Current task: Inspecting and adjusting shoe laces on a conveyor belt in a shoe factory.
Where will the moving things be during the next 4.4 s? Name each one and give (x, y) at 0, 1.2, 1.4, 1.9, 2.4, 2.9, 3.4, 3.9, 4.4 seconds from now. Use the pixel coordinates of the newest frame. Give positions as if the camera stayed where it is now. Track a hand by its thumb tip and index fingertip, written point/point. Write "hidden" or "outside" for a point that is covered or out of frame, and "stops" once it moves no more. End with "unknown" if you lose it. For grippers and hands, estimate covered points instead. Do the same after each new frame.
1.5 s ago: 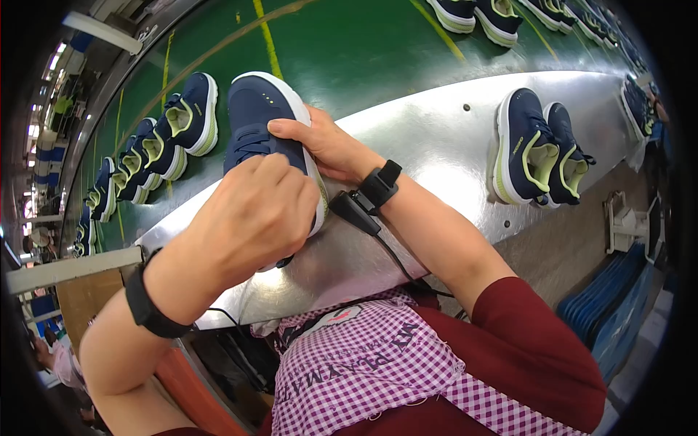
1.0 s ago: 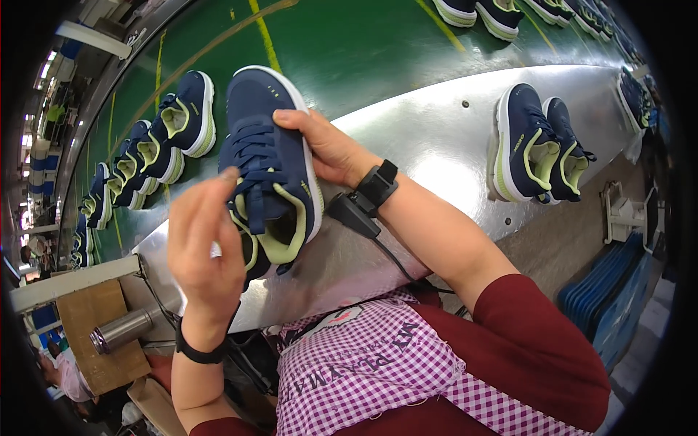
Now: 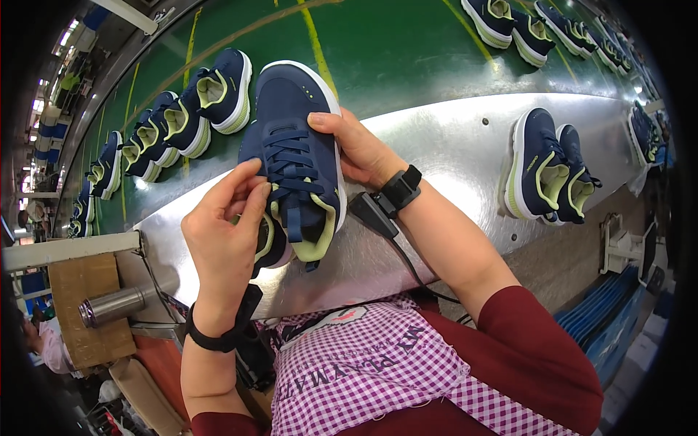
navy sneaker with lime lining (right foot): (300, 158) (290, 165) (297, 164) (299, 163) (291, 164) (284, 173) (285, 170) (290, 173) (289, 184)
navy sneaker with lime lining (left foot): (260, 207) (260, 207) (260, 207) (260, 207) (260, 207) (260, 207) (260, 207) (236, 186) (242, 202)
left hand: (264, 189)/(258, 165) (260, 168)/(272, 142) (272, 185)/(293, 165) (282, 184)/(300, 166) (237, 190)/(239, 149) (248, 181)/(243, 157) (229, 197)/(223, 159) (305, 263)/(284, 220) (325, 259)/(303, 237)
right hand: (309, 114)/(285, 110) (293, 123)/(273, 112) (289, 127)/(270, 111) (289, 125)/(272, 109) (302, 120)/(274, 116) (293, 131)/(271, 121) (292, 124)/(270, 119) (292, 113)/(304, 99) (293, 108)/(285, 89)

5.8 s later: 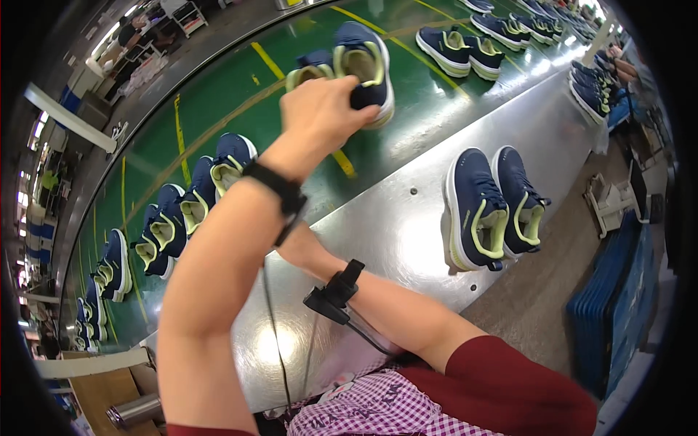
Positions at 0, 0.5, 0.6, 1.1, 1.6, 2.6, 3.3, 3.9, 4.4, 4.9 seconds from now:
navy sneaker with lime lining (right foot): (363, 71) (375, 92) stops
navy sneaker with lime lining (left foot): (311, 74) (338, 105) stops
navy sneaker with lime lining (right foot): (233, 161) (233, 161) (233, 161) (262, 164) (196, 195) (154, 353) stops
navy sneaker with lime lining (left foot): (200, 196) (200, 196) (200, 196) (222, 184) (149, 220) (145, 380) stops
navy sneaker with lime lining (right foot): (168, 220) (168, 220) (168, 220) (168, 220) (179, 215) (193, 209) (192, 204) (194, 203) (182, 198) (193, 189)
navy sneaker with lime lining (left foot): (150, 245) (150, 245) (150, 245) (150, 245) (150, 245) (167, 222) (165, 227) (164, 224) (157, 216) (172, 211)
navy sneaker with lime lining (right foot): (116, 263) (116, 263) (116, 263) (116, 263) (116, 263) (116, 263) (116, 263) (116, 263) (116, 263) (130, 247)
navy sneaker with lime lining (left foot): (105, 278) (105, 278) (105, 278) (105, 278) (105, 278) (105, 278) (105, 278) (105, 278) (105, 278) (115, 259)
left hand: (382, 121)/(357, 92) (347, 165)/(339, 128) (281, 190)/(266, 151) (276, 200)/(259, 176) (235, 253)/(207, 239) (213, 239)/(193, 216) (233, 240)/(215, 230) (236, 239)/(219, 229) (201, 223)/(186, 202) (144, 277)/(129, 258)
right hand: (271, 225)/(264, 215) (269, 241)/(266, 229) (274, 236)/(270, 229) (282, 209)/(276, 206) (298, 188)/(290, 187) (282, 220)/(280, 215) (277, 229)/(276, 223) (276, 231)/(275, 225) (275, 236)/(273, 230) (279, 237)/(277, 229)

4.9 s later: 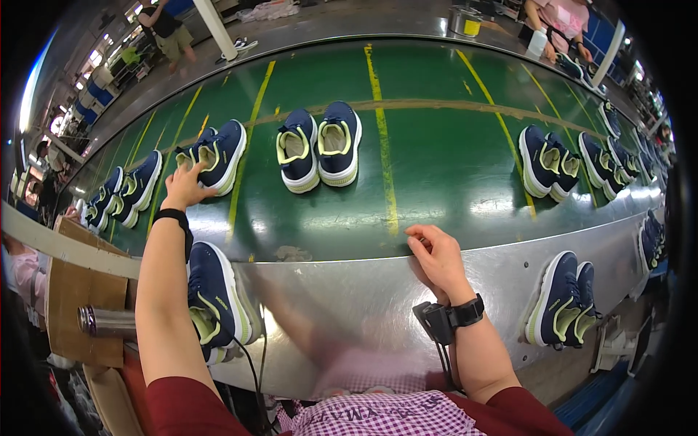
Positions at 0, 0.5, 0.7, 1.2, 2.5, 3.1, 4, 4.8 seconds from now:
navy sneaker with lime lining (right foot): (224, 157) (222, 166) (266, 187) (388, 270) (370, 276) (358, 280) (351, 285) (357, 287)
navy sneaker with lime lining (left foot): (194, 159) (213, 205) (220, 203) (304, 269) (331, 342) (331, 342) (331, 342) (304, 290)
left hand: (211, 194)/(204, 166) (223, 170)/(216, 173) (261, 245)/(239, 228) (360, 343)/(357, 332) (339, 340)/(337, 320) (348, 297)/(351, 281) (328, 298)/(346, 281) (366, 370)/(353, 338)
right hand: (413, 239)/(411, 230) (407, 239)/(403, 230) (413, 225)/(409, 219) (420, 230)/(386, 221) (398, 245)/(383, 210) (387, 250)/(377, 213) (378, 255)/(369, 224) (368, 258)/(371, 234)

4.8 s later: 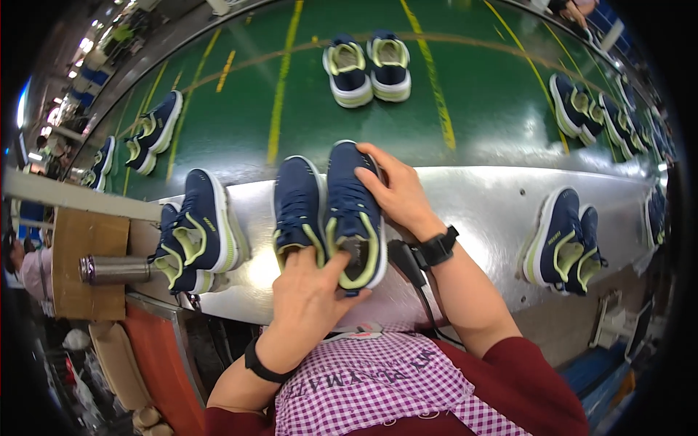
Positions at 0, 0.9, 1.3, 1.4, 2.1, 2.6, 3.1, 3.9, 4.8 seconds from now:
navy sneaker with lime lining (right foot): (209, 221) (209, 221) (203, 223) (204, 221) (355, 181) (355, 187) (339, 197) (337, 205) (338, 207)
navy sneaker with lime lining (right foot): (354, 215) (271, 74) stops
navy sneaker with lime lining (left foot): (299, 215) (229, 100) stops
left hand: (358, 293)/(343, 254) (291, 217)/(286, 180) (214, 265)/(198, 246) (227, 263)/(211, 244) (360, 275)/(364, 254) (367, 282)/(365, 258) (329, 248)/(343, 235) (325, 243)/(338, 235) (298, 237)/(297, 212)
right hand: (358, 172)/(362, 151) (366, 176)/(365, 160) (366, 170)/(365, 156) (364, 169)/(363, 155) (379, 155)/(347, 152) (378, 158)/(344, 154) (354, 164)/(336, 146) (345, 172)/(325, 152) (353, 176)/(327, 162)

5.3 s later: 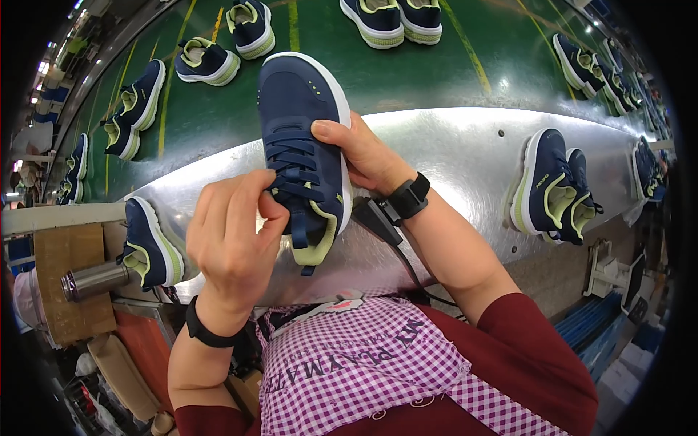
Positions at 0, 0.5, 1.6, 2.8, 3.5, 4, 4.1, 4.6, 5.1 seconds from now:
navy sneaker with lime lining (right foot): (305, 158) (308, 156) (309, 158) (315, 145) (294, 168) (297, 157) (287, 159) (291, 180) (278, 187)
navy sneaker with lime lining (left foot): (152, 243) (152, 243) (152, 243) (152, 243) (152, 243) (152, 243) (152, 243) (135, 244) (179, 246)
left hand: (258, 197)/(268, 173) (251, 203)/(267, 172) (277, 180)/(307, 157) (238, 205)/(234, 164) (253, 187)/(251, 168) (295, 237)/(266, 189) (257, 246)/(228, 215) (181, 277)/(161, 269) (233, 305)/(210, 300)
right hand: (311, 124)/(289, 112) (314, 119)/(290, 111) (300, 128)/(283, 109) (332, 97)/(286, 108) (307, 133)/(276, 116) (325, 107)/(294, 116) (322, 103)/(305, 103) (317, 97)/(311, 92) (355, 74)/(359, 49)

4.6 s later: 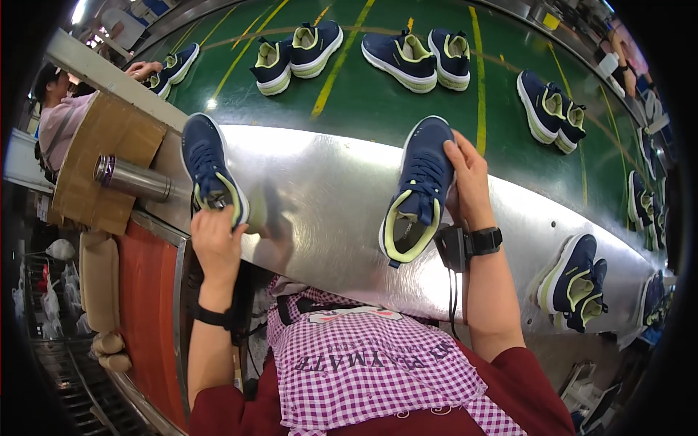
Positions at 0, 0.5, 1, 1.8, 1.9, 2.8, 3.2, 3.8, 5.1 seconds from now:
navy sneaker with lime lining (left foot): (213, 172) (263, 197) (268, 230) (267, 231) (267, 230) (266, 231) (266, 230) (263, 231) (272, 229)
left hand: (242, 226)/(231, 208) (290, 274)/(278, 259) (296, 286)/(302, 266) (301, 300)/(305, 286) (301, 298)/(304, 287) (299, 298)/(302, 284) (300, 298)/(302, 285) (301, 296)/(305, 275) (301, 291)/(305, 284)
right hand: (449, 141)/(439, 134) (476, 137)/(483, 119) (282, 248)/(281, 226) (280, 247)/(274, 233) (280, 249)/(271, 233) (280, 247)/(271, 230) (280, 245)/(264, 223) (279, 246)/(258, 221) (327, 267)/(310, 244)

